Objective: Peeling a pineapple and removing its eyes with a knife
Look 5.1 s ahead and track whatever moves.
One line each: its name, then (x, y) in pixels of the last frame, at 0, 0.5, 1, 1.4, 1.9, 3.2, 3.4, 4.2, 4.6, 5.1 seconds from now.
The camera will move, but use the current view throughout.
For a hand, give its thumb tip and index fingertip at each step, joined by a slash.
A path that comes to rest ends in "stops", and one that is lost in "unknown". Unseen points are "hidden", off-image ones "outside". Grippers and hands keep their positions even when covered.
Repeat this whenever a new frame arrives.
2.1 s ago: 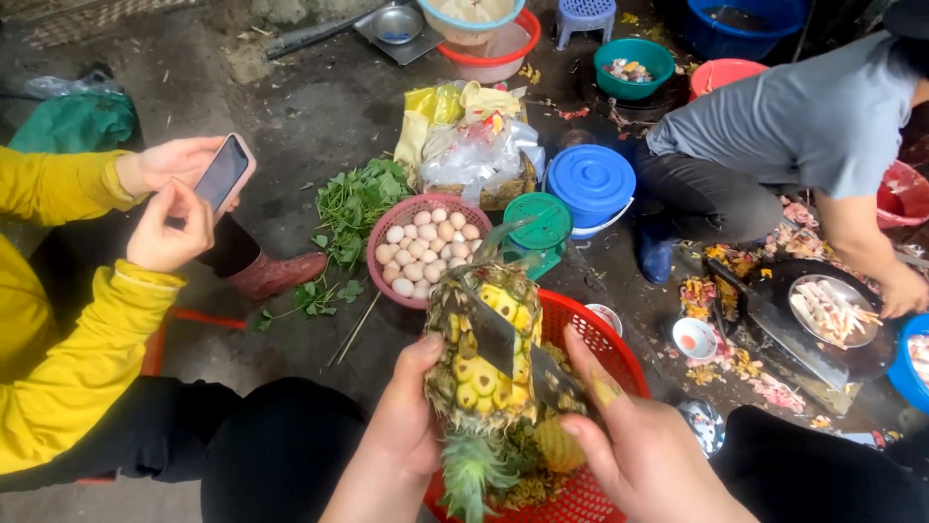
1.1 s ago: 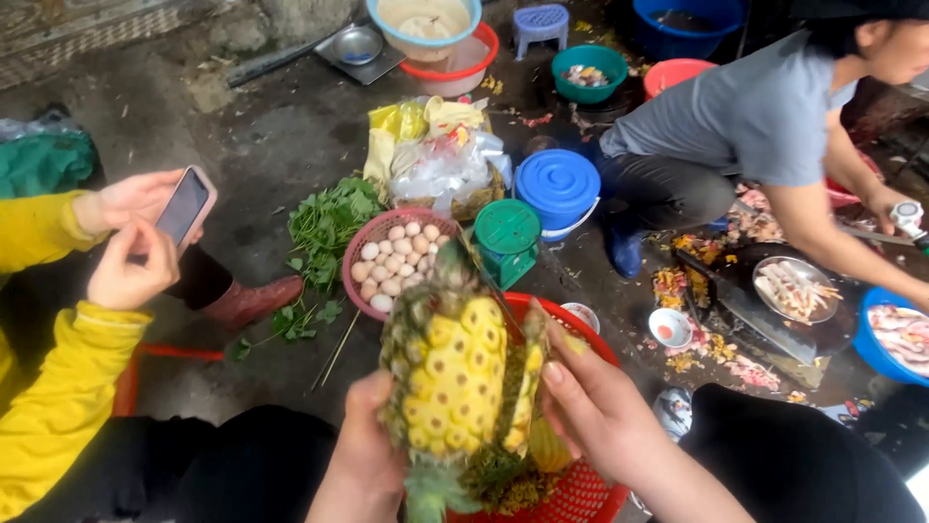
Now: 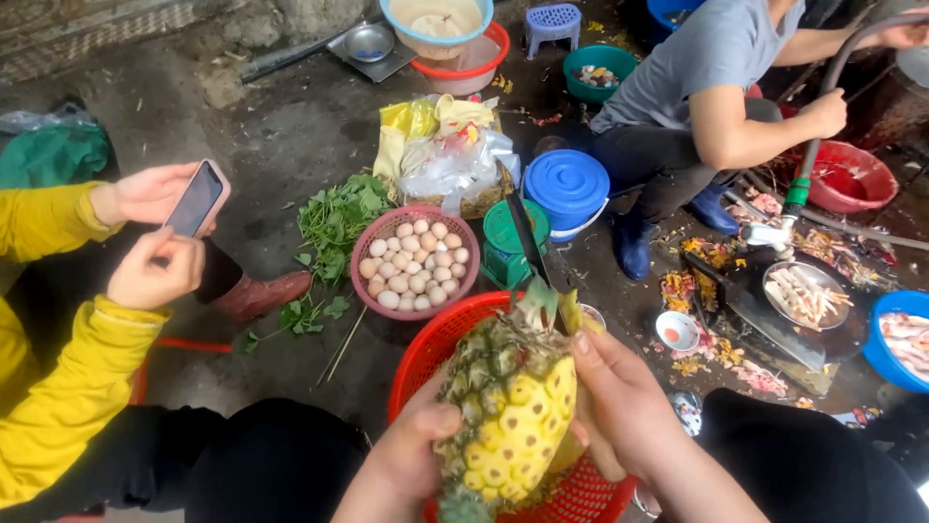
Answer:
pineapple with leafy crown: (508, 407) (467, 369) (481, 373) (474, 367) (514, 402) (474, 363) (435, 346) (448, 358) (456, 347) (510, 354)
knife with wooden handle: (555, 305) (525, 395) (524, 377) (520, 349) (579, 339) (536, 323) (509, 383) (504, 362) (547, 339) (558, 328)
left hand: (462, 415)/(524, 344) (446, 383)/(443, 307) (472, 382)/(463, 312) (467, 380)/(461, 303) (496, 427)/(504, 330) (427, 360)/(484, 334) (380, 340)/(444, 310) (392, 352)/(455, 316) (399, 339)/(461, 309) (469, 346)/(464, 299)
right hand: (574, 343)/(548, 358) (571, 450)/(553, 368) (563, 431)/(570, 340) (550, 398)/(557, 318) (591, 349)/(570, 298) (569, 378)/(566, 308) (552, 443)/(551, 356) (534, 421)/(541, 336) (560, 358)/(534, 346) (565, 337)/(532, 362)

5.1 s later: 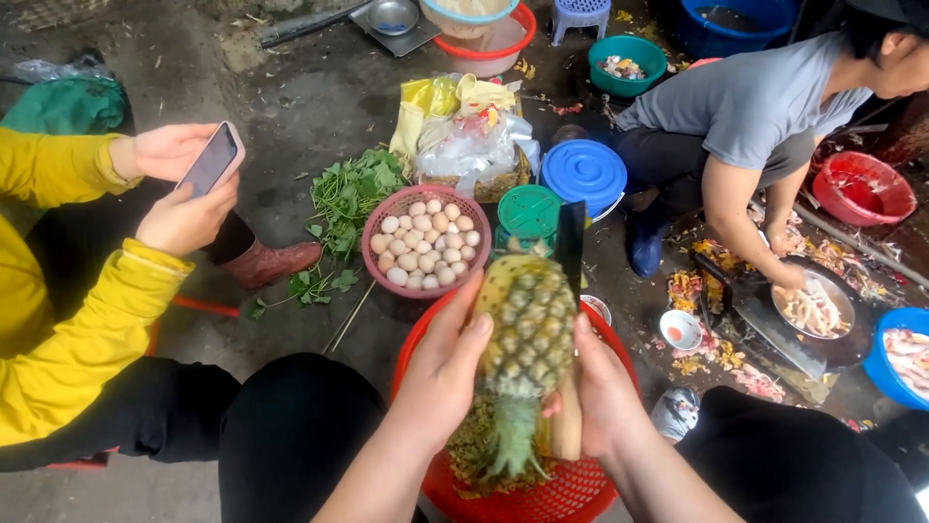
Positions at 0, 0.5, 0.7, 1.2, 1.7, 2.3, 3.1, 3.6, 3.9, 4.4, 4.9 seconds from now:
pineapple with leafy crown: (524, 328) (512, 321) (496, 309) (475, 295) (459, 286) (474, 295) (477, 311) (491, 326) (490, 323) (471, 303) (493, 314)
knife with wooden handle: (569, 308) (589, 267) (556, 307) (481, 350) (502, 354) (494, 333) (519, 326) (525, 283) (541, 283) (507, 373) (507, 316)
left hand: (486, 316)/(480, 272) (457, 296)/(515, 289) (456, 293)/(497, 279) (432, 284)/(466, 258) (426, 280)/(455, 263) (449, 293)/(470, 277) (453, 315)/(468, 260) (469, 333)/(477, 261) (459, 326)/(481, 265) (449, 308)/(453, 258) (468, 309)/(469, 271)
right hand: (576, 317)/(541, 340) (576, 328)/(592, 279) (583, 376)/(603, 296) (514, 401)/(530, 318) (537, 399)/(562, 318) (527, 386)/(549, 301) (546, 379)/(566, 299) (541, 332)/(558, 264) (567, 336)/(579, 271) (553, 422)/(563, 336) (534, 370)/(553, 290)

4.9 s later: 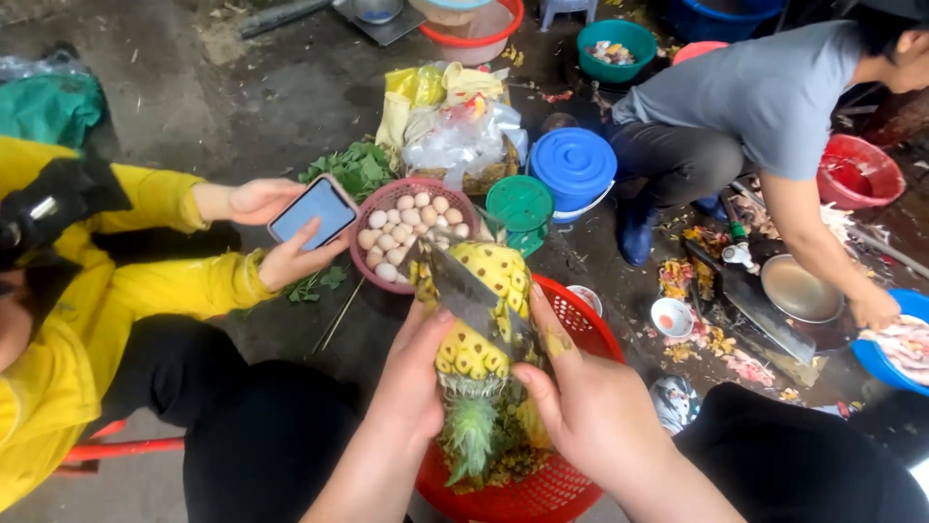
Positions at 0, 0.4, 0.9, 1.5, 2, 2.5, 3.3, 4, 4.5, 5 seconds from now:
pineapple with leafy crown: (479, 317) (509, 355) (529, 327) (508, 324) (455, 294) (464, 294) (443, 297) (459, 322) (482, 348) (457, 310)
knife with wooden handle: (493, 318) (567, 282) (601, 313) (558, 300) (480, 365) (474, 340) (503, 351) (536, 340) (515, 282) (541, 304)
left hand: (452, 313)/(454, 273) (487, 351)/(488, 291) (490, 319)/(500, 265) (491, 307)/(512, 277) (439, 286)/(466, 262) (443, 275)/(472, 264) (414, 274)/(452, 265) (431, 298)/(462, 260) (464, 328)/(504, 305) (420, 280)/(472, 270)
right hand: (522, 372)/(540, 290) (587, 325)/(585, 278) (620, 329)/(584, 413) (582, 345)/(552, 317) (525, 419)/(535, 331) (512, 392)/(534, 301) (530, 396)/(549, 311) (553, 382)/(570, 299) (552, 342)/(548, 271) (574, 360)/(563, 294)

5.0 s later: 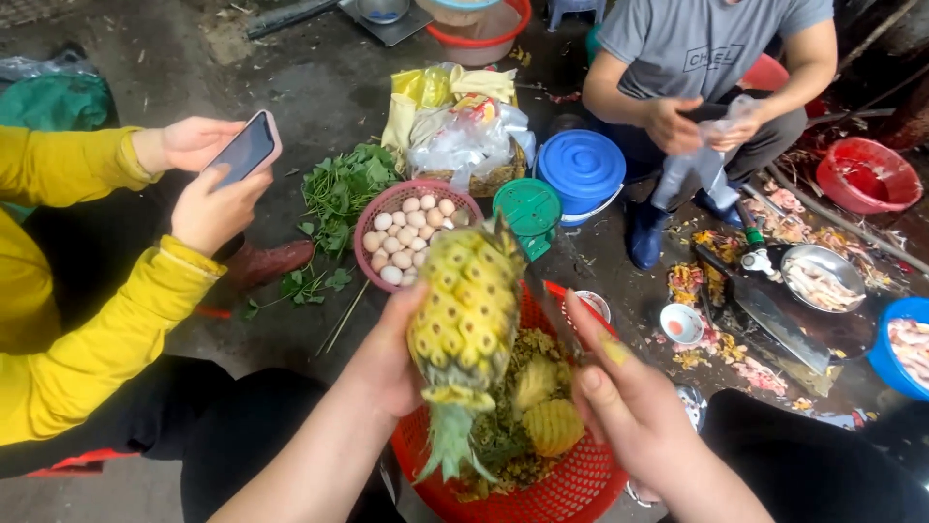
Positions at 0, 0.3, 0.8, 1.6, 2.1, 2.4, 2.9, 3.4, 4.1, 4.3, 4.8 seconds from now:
pineapple with leafy crown: (464, 317) (443, 289) (472, 314) (475, 333) (474, 328) (481, 330) (501, 362) (469, 348) (466, 339) (452, 324) (435, 321)
knife with wooden handle: (553, 312) (485, 375) (477, 342) (522, 340) (514, 290) (525, 298) (558, 298) (562, 326) (497, 364) (478, 396) (490, 385)
left hand: (426, 287)/(480, 275) (384, 255)/(452, 249) (435, 272)/(470, 258) (464, 305)/(480, 272) (459, 312)/(477, 262) (472, 314)/(484, 259) (500, 358)/(496, 289) (421, 311)/(473, 295) (424, 306)/(474, 293) (407, 289)/(457, 275) (388, 289)/(436, 274)
right hand: (587, 373)/(575, 302) (537, 432)/(535, 345) (515, 400)/(526, 308) (549, 394)/(564, 314) (551, 345)/(550, 279) (553, 357)/(556, 294) (567, 314)/(555, 277) (581, 330)/(558, 421) (540, 422)/(537, 336) (525, 449)/(533, 354) (527, 435)/(538, 342)

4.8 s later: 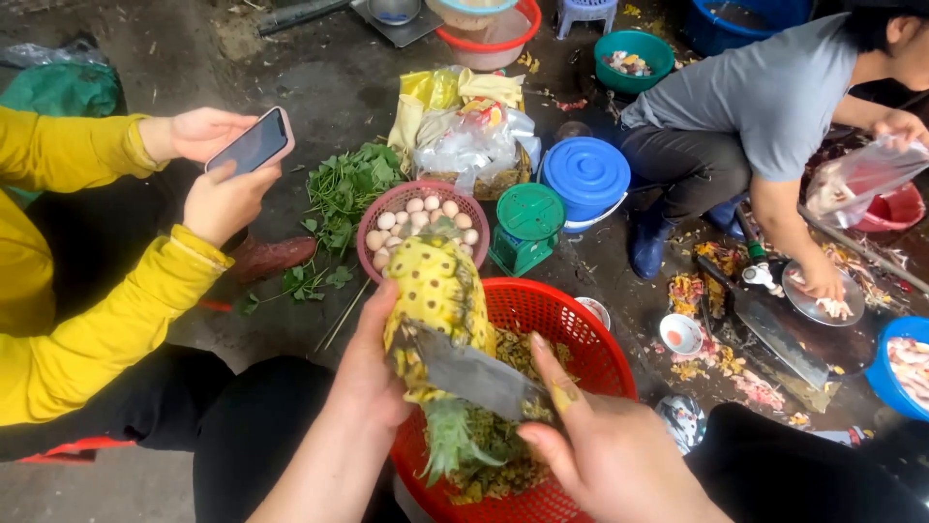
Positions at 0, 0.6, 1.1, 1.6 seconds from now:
pineapple with leafy crown: (437, 320) (461, 324) (456, 336) (436, 318)
knife with wooden handle: (491, 385) (484, 350) (510, 353) (484, 397)
left hand: (392, 285)/(439, 273) (415, 290)/(463, 274) (428, 298)/(474, 285) (392, 287)/(445, 268)
right hand: (526, 436)/(540, 343) (527, 404)/(536, 317) (547, 407)/(550, 323) (532, 452)/(536, 357)

